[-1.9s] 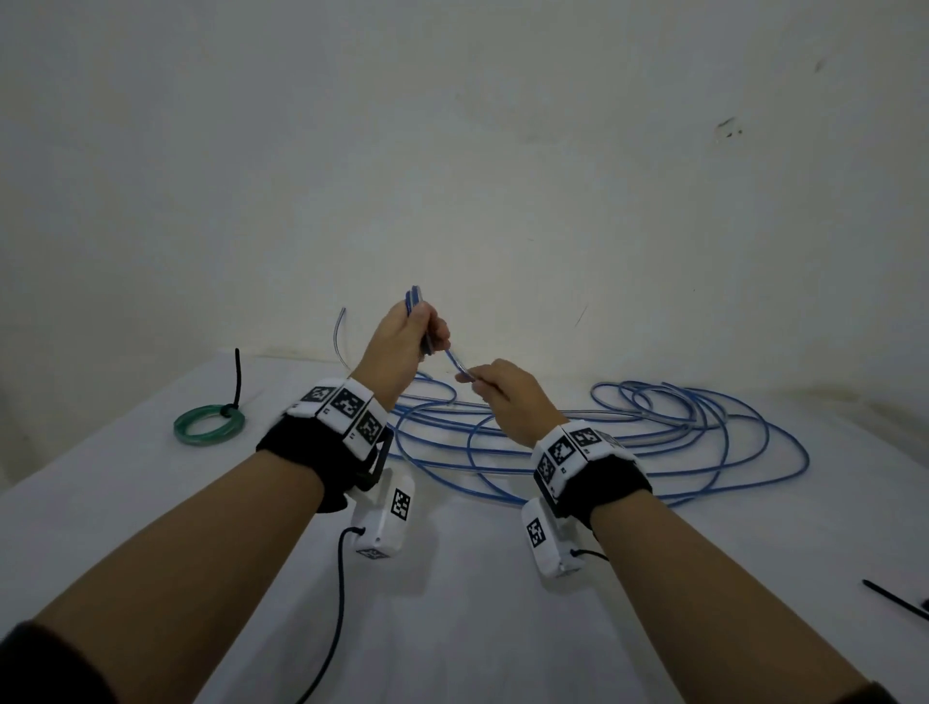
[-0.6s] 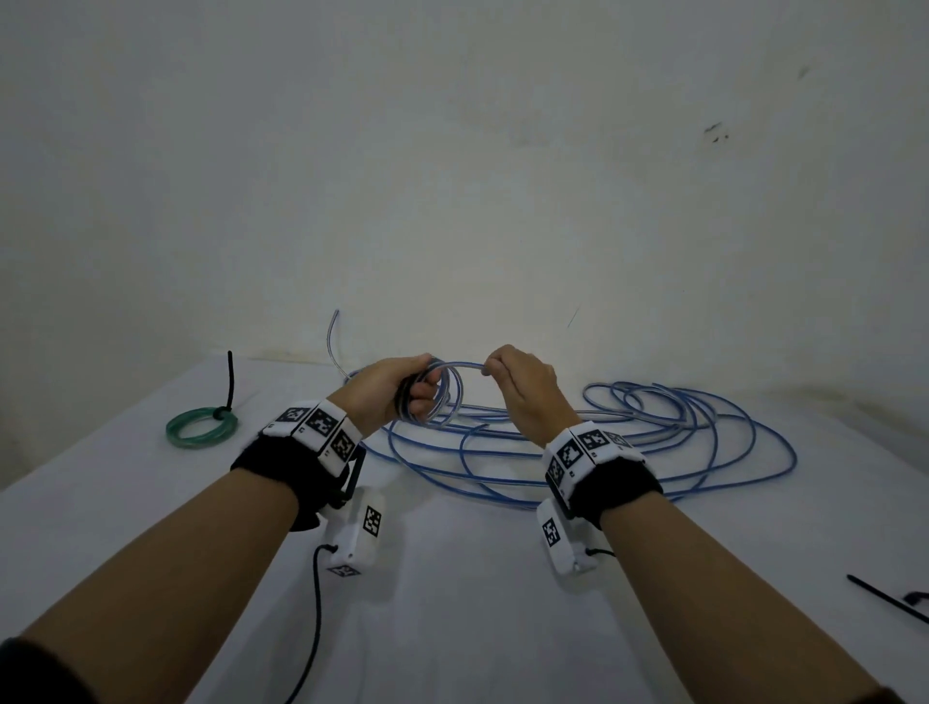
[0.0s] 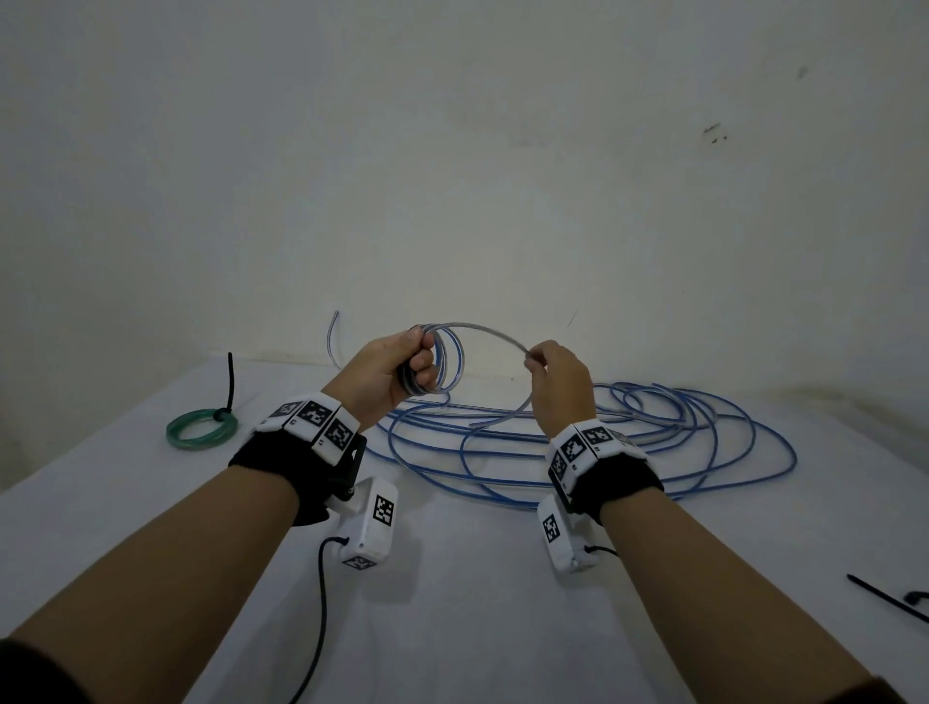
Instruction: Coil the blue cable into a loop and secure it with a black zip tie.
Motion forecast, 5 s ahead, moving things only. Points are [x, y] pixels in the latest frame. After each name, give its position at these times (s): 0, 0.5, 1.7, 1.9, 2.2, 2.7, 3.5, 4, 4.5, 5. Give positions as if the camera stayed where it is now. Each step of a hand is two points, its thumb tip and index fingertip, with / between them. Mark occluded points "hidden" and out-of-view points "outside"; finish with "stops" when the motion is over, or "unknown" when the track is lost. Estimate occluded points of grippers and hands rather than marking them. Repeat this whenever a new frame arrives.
blue cable: [436, 359] [421, 315] [461, 390] [459, 399] [459, 399] [464, 403] [448, 355] [450, 357] [455, 367] [482, 386]
left hand: [418, 328]/[432, 343] [400, 289]/[417, 298] [457, 363]/[468, 389] [458, 363]/[465, 394] [455, 359]/[454, 390] [465, 363]/[472, 395] [437, 335]/[456, 343] [437, 334]/[459, 342] [449, 340]/[475, 350] [481, 362]/[493, 381]
right hand: [535, 356]/[531, 359] [519, 365]/[516, 363] [477, 356]/[483, 361] [483, 351]/[515, 353] [493, 350]/[491, 348] [519, 355]/[507, 362] [476, 398]/[468, 372] [471, 391]/[468, 385] [465, 379]/[475, 395] [489, 353]/[479, 336]

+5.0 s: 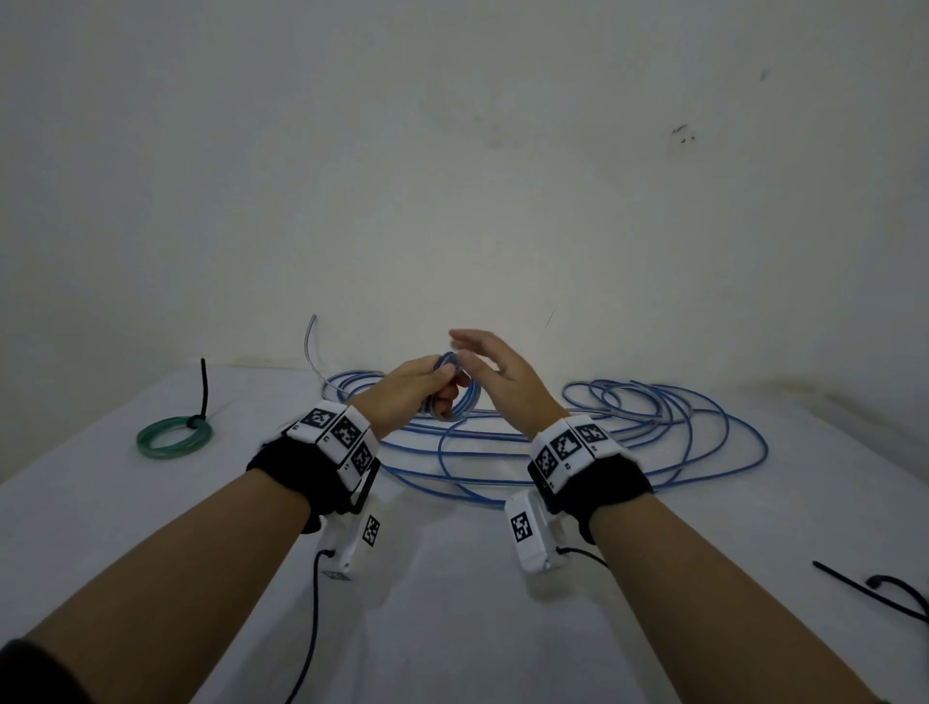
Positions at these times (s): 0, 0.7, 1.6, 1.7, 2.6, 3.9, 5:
blue cable: [454, 386] [475, 397] [501, 398] [509, 400] [535, 397] [534, 402] [704, 428]
left hand: [453, 363]/[464, 381] [461, 353]/[471, 365] [500, 370]/[494, 384] [507, 372]/[504, 389] [526, 368]/[538, 383] [531, 381]/[534, 390] [690, 392]/[699, 419]
right hand: [461, 353]/[451, 337] [484, 366]/[485, 360] [510, 372]/[510, 366] [518, 373]/[517, 367] [544, 375]/[545, 364] [542, 376]/[535, 361] [740, 388]/[720, 399]

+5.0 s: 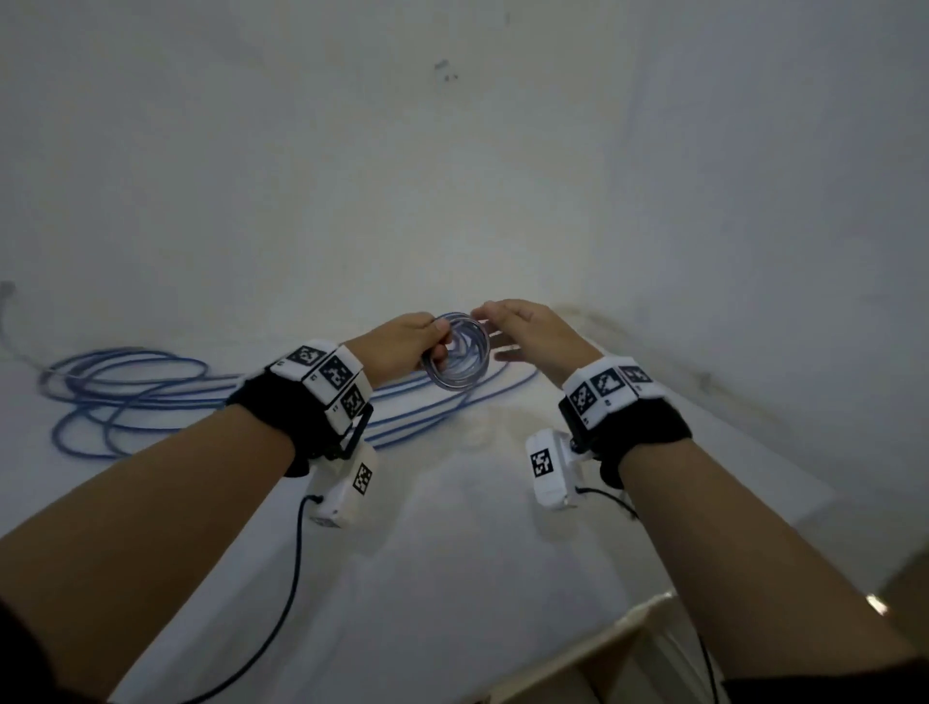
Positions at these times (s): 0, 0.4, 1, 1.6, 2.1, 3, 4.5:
blue cable: [457, 350] [553, 377] [544, 382] [421, 353] [280, 367] [201, 336] [213, 375]
black zip tie: [597, 458] [597, 458] [601, 409] [448, 314] [305, 289] [190, 280] [262, 340]
left hand: [445, 319]/[451, 342] [543, 346]/[549, 369] [536, 350]/[541, 371] [409, 320]/[411, 345] [269, 318]/[265, 347] [164, 291]/[177, 306] [209, 311]/[210, 336]
right hand: [483, 309]/[473, 323] [643, 445]/[635, 442] [619, 423]/[625, 432] [450, 335]/[450, 333] [293, 324]/[286, 325] [273, 376]/[277, 376] [252, 342]/[232, 334]

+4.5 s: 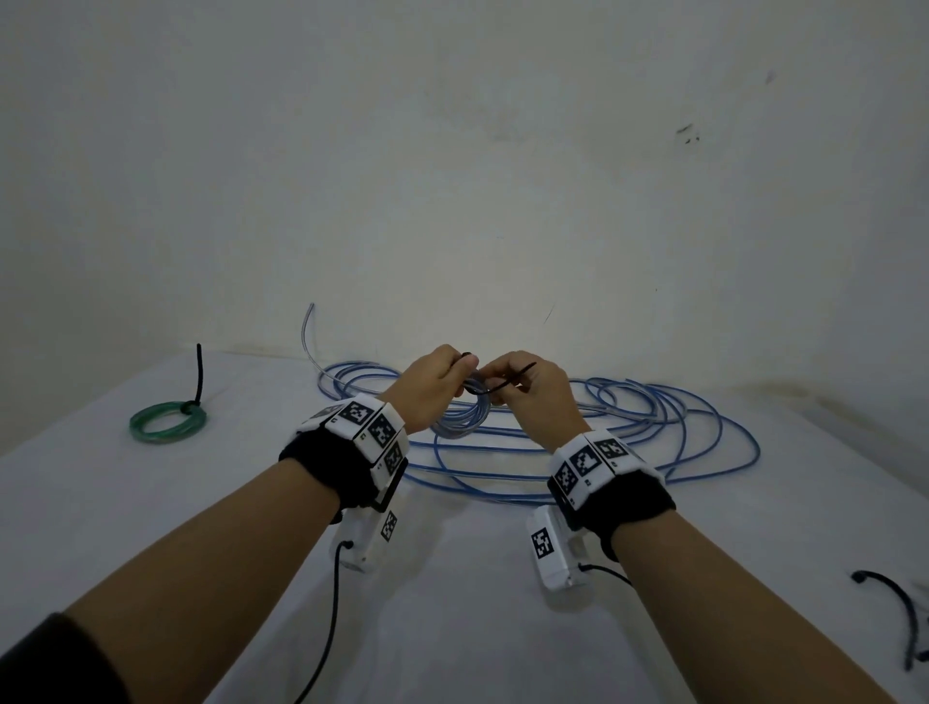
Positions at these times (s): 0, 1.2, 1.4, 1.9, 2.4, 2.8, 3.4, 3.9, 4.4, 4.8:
blue cable: [462, 406] [457, 373] [459, 372] [462, 378] [471, 393] [471, 417] [460, 410] [459, 411] [470, 417] [474, 403]
black zip tie: [501, 382] [480, 362] [470, 361] [472, 365] [481, 379] [503, 376] [495, 355] [497, 356] [499, 355] [496, 348]
left hand: [471, 352]/[465, 373] [448, 340]/[458, 337] [444, 342]/[449, 338] [451, 349]/[456, 347] [467, 363]/[472, 362] [477, 376]/[490, 379] [461, 364]/[472, 365] [457, 364]/[475, 366] [472, 371]/[481, 376] [478, 363]/[481, 362]
right hand: [494, 383]/[481, 374] [484, 347]/[479, 368] [476, 358]/[471, 369] [478, 363]/[473, 377] [485, 357]/[478, 361] [526, 346]/[520, 357] [482, 357]/[486, 368] [479, 356]/[492, 370] [485, 355]/[501, 365] [482, 341]/[484, 361]

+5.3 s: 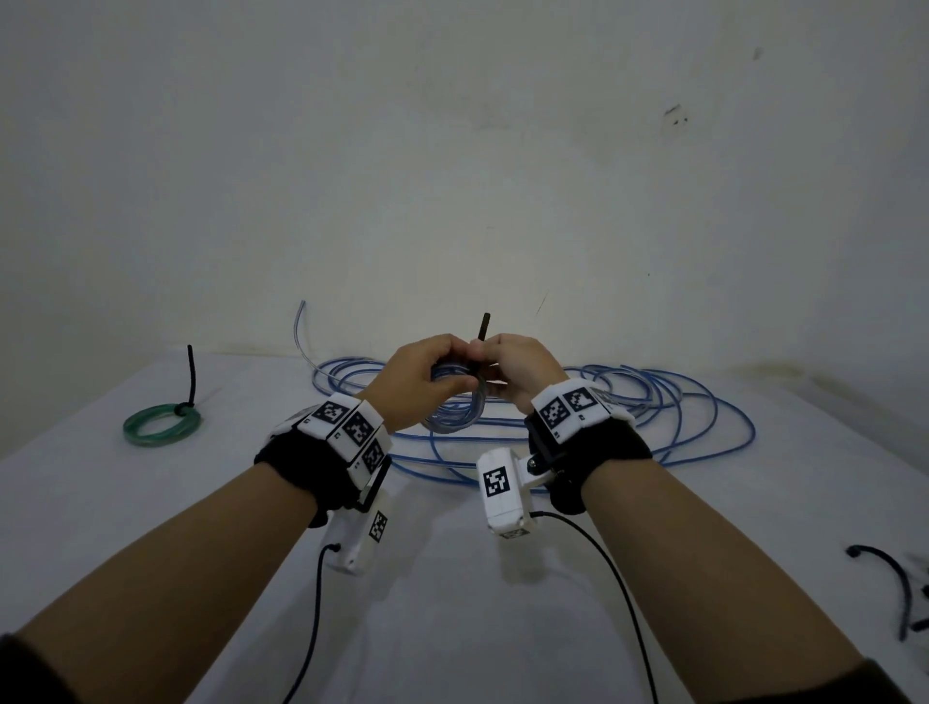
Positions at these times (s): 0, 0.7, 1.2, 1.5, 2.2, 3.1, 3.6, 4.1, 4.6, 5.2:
blue cable: [456, 399] [457, 403] [369, 356] [288, 358] [117, 417] [133, 430] stops
black zip tie: [480, 337] [481, 336] [352, 314] [260, 312] [139, 373] [139, 387] stops
blue cable: hidden hidden hidden hidden hidden hidden [568, 431] [458, 376] [462, 323] [439, 320]
left hand: [473, 380]/[479, 355] [468, 374]/[477, 357] [361, 312]/[363, 303] [266, 330]/[286, 332] [124, 408]/[113, 427] [364, 349]/[365, 347] [420, 466]/[425, 454] [415, 383]/[418, 392] [426, 386]/[431, 396] [426, 319]/[440, 305]
right hand: [470, 351]/[476, 353] [471, 343]/[476, 350] [374, 328]/[371, 349] [284, 352]/[300, 362] [134, 422]/[155, 427] [425, 424]/[431, 424] [488, 487]/[486, 477] [488, 377]/[481, 362] [531, 326]/[517, 325] [491, 371]/[474, 365]

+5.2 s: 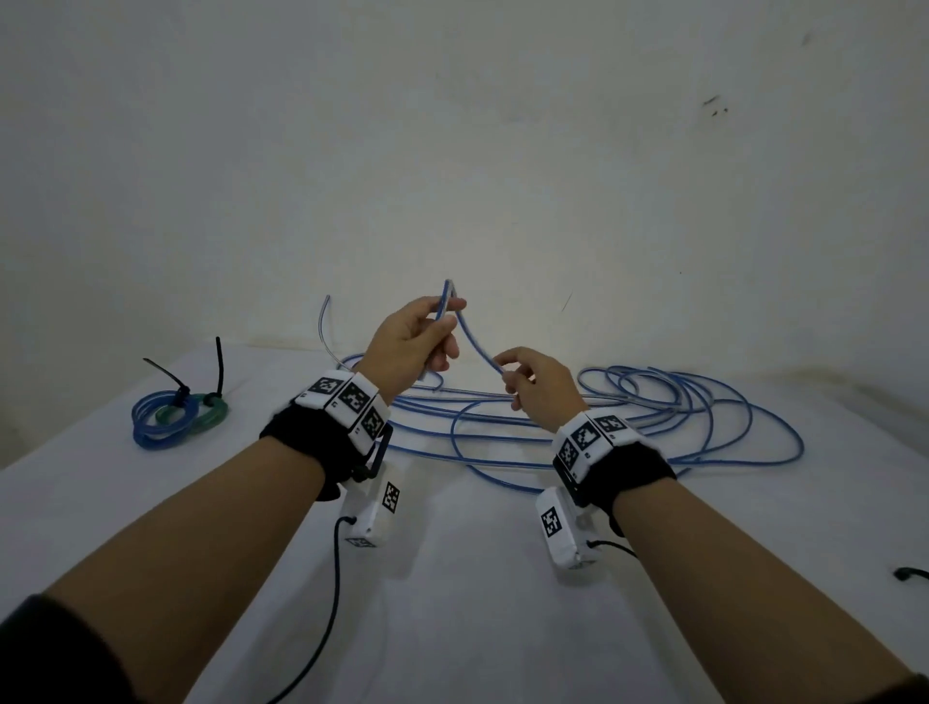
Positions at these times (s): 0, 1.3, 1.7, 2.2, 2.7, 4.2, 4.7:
blue cable: [462, 316] [471, 373] [471, 348] [441, 317] [430, 316] [426, 330] [421, 309]
left hand: [448, 315]/[463, 301] [454, 338]/[473, 363] [447, 317]/[455, 330] [415, 298]/[434, 300] [451, 318]/[456, 327] [400, 295]/[406, 315] [405, 282]/[422, 297]
right hand: [513, 369]/[496, 363] [512, 349]/[513, 351] [524, 350]/[512, 348] [548, 370]/[536, 368] [483, 366]/[468, 380] [525, 350]/[525, 344] [487, 357]/[466, 358]

